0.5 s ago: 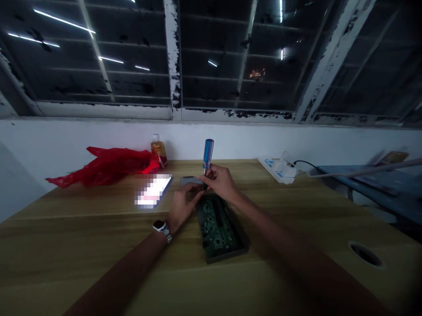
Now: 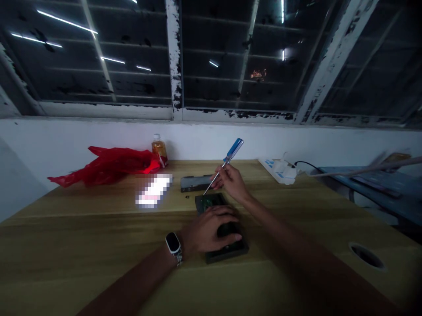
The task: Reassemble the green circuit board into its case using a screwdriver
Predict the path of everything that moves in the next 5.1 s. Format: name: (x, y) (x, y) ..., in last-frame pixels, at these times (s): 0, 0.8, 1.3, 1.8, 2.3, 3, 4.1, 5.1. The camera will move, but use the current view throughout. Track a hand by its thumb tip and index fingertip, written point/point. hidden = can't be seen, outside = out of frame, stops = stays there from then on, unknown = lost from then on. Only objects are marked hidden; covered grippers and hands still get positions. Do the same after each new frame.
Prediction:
blue-handled screwdriver: (226, 161) (216, 172) (225, 167) (227, 166) (228, 164) (226, 164) (224, 163) (216, 163)
left hand: (243, 241)/(244, 224) (237, 246)/(239, 227) (189, 194)/(190, 194) (189, 193)/(190, 195) (203, 201)/(203, 203) (203, 206)/(201, 203) (206, 205)/(204, 201) (211, 197)/(213, 194)
right hand: (217, 165)/(217, 171) (206, 175)/(203, 182) (215, 167)/(212, 176) (218, 165)/(214, 175) (219, 166)/(218, 176) (218, 167)/(217, 177) (213, 171)/(213, 181) (208, 171)/(211, 180)

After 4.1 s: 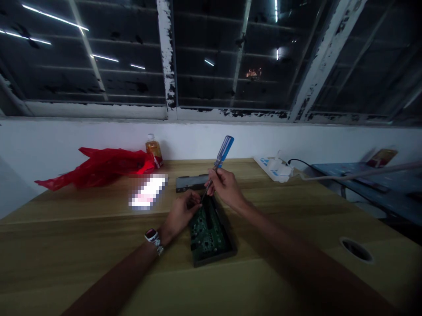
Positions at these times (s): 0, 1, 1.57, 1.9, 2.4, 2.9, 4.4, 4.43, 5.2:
blue-handled screwdriver: (219, 162) (211, 162) (208, 164) stops
left hand: (202, 205)/(200, 201) (206, 197)/(209, 193) stops
right hand: (208, 170)/(209, 181) (203, 171)/(206, 180) (199, 173)/(203, 182) (199, 176)/(199, 177) (200, 179)/(204, 182) (202, 178)/(199, 178) (201, 179)/(202, 181) (201, 179)/(203, 181) (198, 179)/(206, 181)

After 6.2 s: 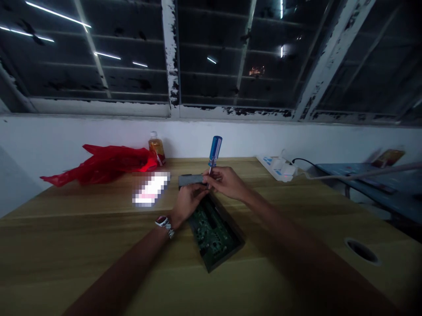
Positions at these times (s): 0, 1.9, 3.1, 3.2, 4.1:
blue-handled screwdriver: (212, 163) (228, 163) (200, 164) stops
left hand: (209, 191)/(211, 191) (192, 191)/(194, 193) (198, 192)/(200, 192) stops
right hand: (204, 179)/(204, 179) (215, 167)/(216, 172) (193, 175)/(193, 177) (193, 175)/(193, 177) (195, 166)/(193, 170)

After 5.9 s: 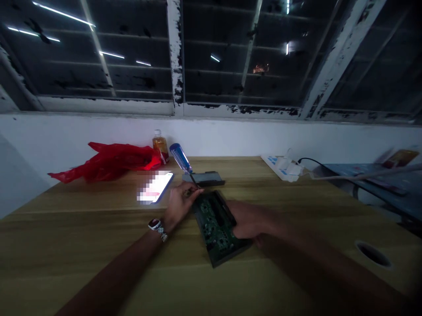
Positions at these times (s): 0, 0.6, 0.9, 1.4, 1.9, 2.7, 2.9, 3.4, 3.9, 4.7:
blue-handled screwdriver: (188, 169) (196, 163) (202, 162) (201, 163) (202, 164) (198, 164) (201, 164) (201, 164) (216, 155) (212, 165)
left hand: (202, 190)/(199, 194) (201, 191)/(205, 192) (200, 191)/(200, 191) (201, 192)/(201, 193) (199, 191)/(203, 191) (201, 189)/(202, 193) (201, 190)/(205, 190) (199, 192)/(203, 189) (192, 199)/(196, 199) (193, 204)/(191, 205)

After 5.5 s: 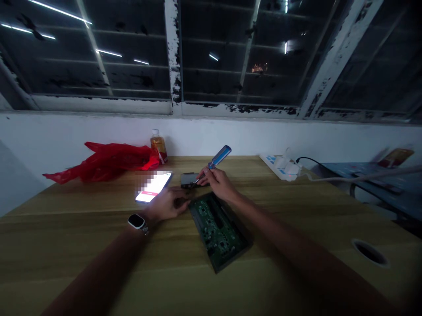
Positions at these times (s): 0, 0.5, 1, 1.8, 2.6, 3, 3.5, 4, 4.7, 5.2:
blue-handled screwdriver: (211, 166) (212, 165) (216, 161) (217, 161) (218, 158) (222, 156) (218, 160) stops
left hand: (190, 202)/(190, 204) (190, 202)/(188, 203) (188, 191)/(188, 189) (189, 192)/(189, 192) (194, 195)/(194, 196) (206, 195)/(206, 197) (213, 194)/(212, 195) (212, 195)/(212, 197) (214, 191)/(211, 190) (212, 191)/(214, 192)
right hand: (203, 168)/(199, 177) (205, 167)/(201, 176) (206, 164)/(202, 174) (207, 163)/(202, 172) (209, 162)/(207, 171) (213, 161)/(214, 173) (209, 167)/(212, 179) (208, 170)/(209, 178) (209, 175)/(215, 177) (210, 175)/(207, 175)

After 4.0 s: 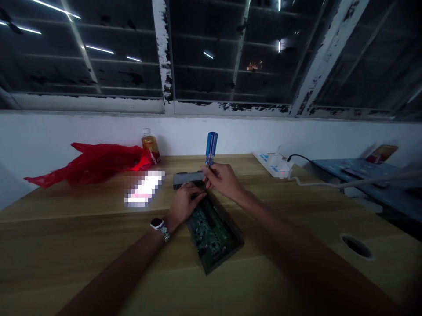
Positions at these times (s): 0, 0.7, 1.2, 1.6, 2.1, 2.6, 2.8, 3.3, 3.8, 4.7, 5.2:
right hand: (201, 169)/(202, 177) (201, 175)/(208, 176) (203, 175)/(200, 175) (200, 174)/(209, 177) (202, 175)/(208, 177) (203, 176)/(203, 176) (201, 175)/(208, 176) (202, 174)/(205, 176) (206, 166)/(202, 163) (200, 164)/(211, 166) (203, 167)/(202, 173)

